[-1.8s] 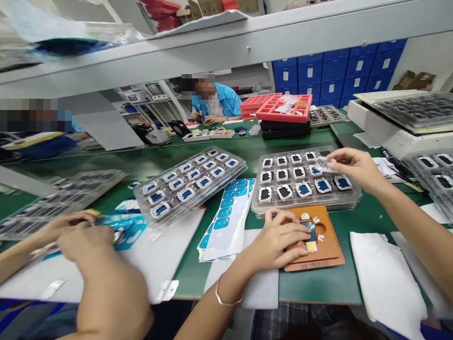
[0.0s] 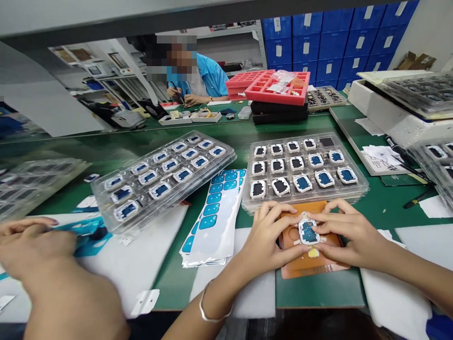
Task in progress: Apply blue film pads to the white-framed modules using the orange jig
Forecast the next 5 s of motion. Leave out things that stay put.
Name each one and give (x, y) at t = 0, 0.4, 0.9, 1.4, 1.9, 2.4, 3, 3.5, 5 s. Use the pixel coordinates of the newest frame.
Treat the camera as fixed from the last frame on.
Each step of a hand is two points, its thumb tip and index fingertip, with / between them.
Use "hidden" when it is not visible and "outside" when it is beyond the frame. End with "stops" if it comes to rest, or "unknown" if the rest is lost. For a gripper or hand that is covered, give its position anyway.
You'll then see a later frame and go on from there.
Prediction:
white-framed module: (309, 231) (320, 246) (353, 211) (329, 141) stops
white-framed module: (309, 144) (309, 144) (309, 144) (309, 144) (309, 144) (309, 144) (309, 144) (319, 209) (320, 215)
blue film pad: (309, 232) (319, 247) (356, 213) (329, 141) stops
blue film pad: hidden hidden hidden hidden hidden hidden hidden (267, 216) (310, 235)
left hand: (310, 250)/(305, 222) (319, 289)/(318, 217) (306, 249)/(311, 234) (276, 217)/(278, 226) (225, 199)/(215, 198) (224, 212)/(207, 208) (222, 210)/(212, 206) (267, 218)/(274, 213) (310, 275)/(314, 241)
right hand: (317, 245)/(315, 238) (327, 264)/(322, 228) (362, 212)/(331, 197) (334, 144)/(328, 138) (318, 149)/(313, 149) (318, 150)/(310, 149) (312, 143)/(312, 142) (336, 208)/(325, 200) (331, 224)/(324, 218)

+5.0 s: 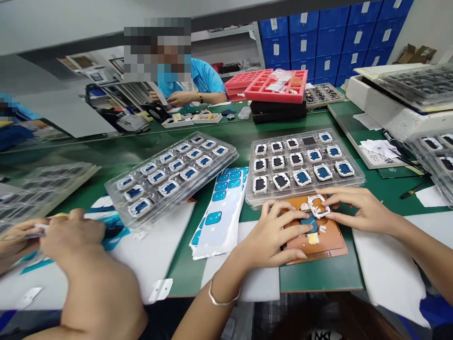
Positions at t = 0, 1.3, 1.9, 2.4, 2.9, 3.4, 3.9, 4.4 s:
white-framed module: (319, 205) (308, 220) (318, 228) (329, 216) (318, 232) (309, 232) (310, 239) (311, 238)
blue film pad: (309, 224) (308, 221) (317, 228) (328, 216) (316, 232) (313, 235) (310, 238) hidden
left hand: (309, 258)/(313, 229) (310, 236)/(304, 214) (318, 261)/(315, 209) (316, 260)/(319, 220) (314, 251)/(310, 238) (318, 261)/(312, 216) (312, 272)/(313, 221) (319, 263)/(326, 232)
right hand: (329, 214)/(323, 208) (315, 233)/(318, 226) (320, 253)/(315, 209) (343, 232)/(321, 201) (321, 248)/(316, 219) (314, 241)/(304, 229) (322, 251)/(308, 240) (318, 242)/(312, 240)

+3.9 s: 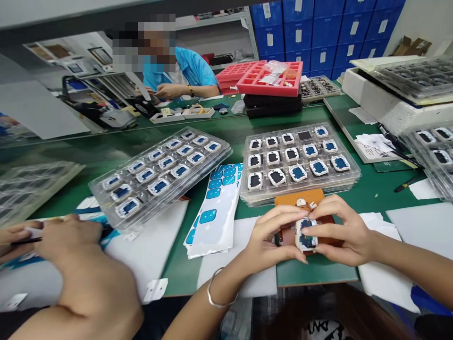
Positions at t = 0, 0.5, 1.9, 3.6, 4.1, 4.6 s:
white-framed module: (306, 234) (308, 234) (306, 232) hidden hidden (305, 134)
white-framed module: (291, 154) (291, 154) (291, 154) hidden hidden (319, 214)
blue film pad: (306, 234) hidden (306, 232) hidden hidden (305, 134)
blue film pad: (207, 216) (207, 216) (207, 216) (200, 223) (233, 233) (287, 250)
left hand: (309, 267)/(309, 216) (315, 258)/(322, 227) (312, 265)/(306, 233) (220, 217)/(207, 211) (209, 225)/(203, 206) (295, 229)/(303, 232)
right hand: (318, 247)/(304, 236) (314, 237)/(308, 235) (317, 243)/(312, 230) unknown

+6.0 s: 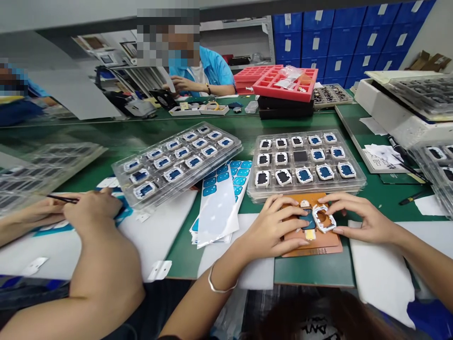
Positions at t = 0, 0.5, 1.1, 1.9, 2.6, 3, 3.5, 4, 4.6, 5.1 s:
white-framed module: (324, 219) (307, 216) (306, 218) (337, 210) (307, 180) (297, 184) (293, 184) (290, 183) (292, 187) (291, 192)
blue film pad: (309, 222) (308, 218) (306, 219) (336, 210) (308, 180) (298, 184) (294, 183) (291, 183) (304, 187) (306, 191)
left hand: (308, 244)/(310, 227) (310, 233)/(306, 204) (309, 233)/(306, 206) (312, 250)/(317, 209) (304, 203)/(300, 181) (292, 196)/(297, 190) (287, 195)/(293, 191) (281, 192)/(294, 187) (299, 201)/(304, 198) (299, 203)/(302, 185)
right hand: (332, 229)/(326, 218) (314, 227)/(310, 216) (313, 227)/(313, 221) (350, 212)/(323, 198) (320, 194)/(309, 171) (305, 198)/(301, 174) (303, 197)/(299, 175) (307, 194)/(304, 175) (310, 196)/(308, 191) (308, 197)/(313, 200)

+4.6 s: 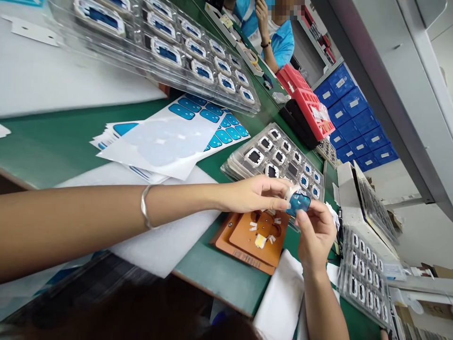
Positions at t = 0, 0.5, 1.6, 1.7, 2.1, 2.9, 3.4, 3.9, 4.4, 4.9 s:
white-framed module: (292, 195) (290, 198) (271, 193) (268, 205) (154, 255) hidden hidden hidden hidden (256, 201)
blue film pad: (299, 203) (297, 207) (301, 214) (286, 220) (193, 258) hidden hidden hidden hidden hidden
blue film pad: hidden hidden hidden hidden hidden hidden hidden hidden (285, 194) (298, 177)
white backing sheet with blue pads: (164, 138) (164, 138) (164, 138) (164, 138) (164, 138) (164, 138) (180, 140) (231, 189) (300, 191) (321, 179)
left hand: (295, 211)/(290, 211) (292, 213)/(303, 200) (288, 214)/(274, 196) (280, 239)/(274, 212) (185, 262)/(176, 274) outside (152, 184)/(158, 163) (218, 250)/(232, 242) (303, 161)/(301, 160) (290, 205)/(286, 202)
right hand: (298, 214)/(300, 208) (296, 214)/(295, 219) (296, 222)/(302, 224) (287, 226)/(288, 227) (255, 252)/(244, 253) (245, 246)/(237, 252) (245, 254)/(237, 250) (229, 336)/(277, 209) (346, 208)/(340, 195) (358, 201)/(367, 197)

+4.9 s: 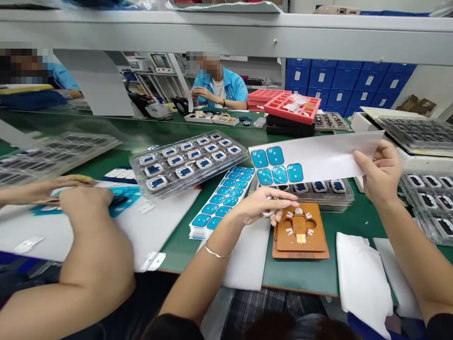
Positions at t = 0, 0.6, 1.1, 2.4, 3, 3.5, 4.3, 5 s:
white-framed module: (269, 213) (279, 205) hidden (278, 196) (287, 206) (295, 216) (308, 214) (298, 221)
blue film pad: (294, 173) (306, 181) (318, 178) (298, 225) stops
white backing sheet with blue pads: (315, 159) (297, 172) (293, 170) (289, 174) stops
left hand: (291, 201)/(295, 198) (295, 187)/(285, 188) (289, 184)/(278, 177) (285, 195)/(285, 192) (292, 212)/(283, 196) (296, 226)/(295, 199) (297, 254)/(299, 230) (297, 234)/(296, 211)
right hand: (352, 154)/(361, 143) (301, 199)/(300, 178) (320, 180)/(324, 171) (301, 219)/(295, 217) (301, 212)/(301, 205) (295, 224)/(289, 214) (314, 226)/(311, 212) (305, 233)/(301, 218)

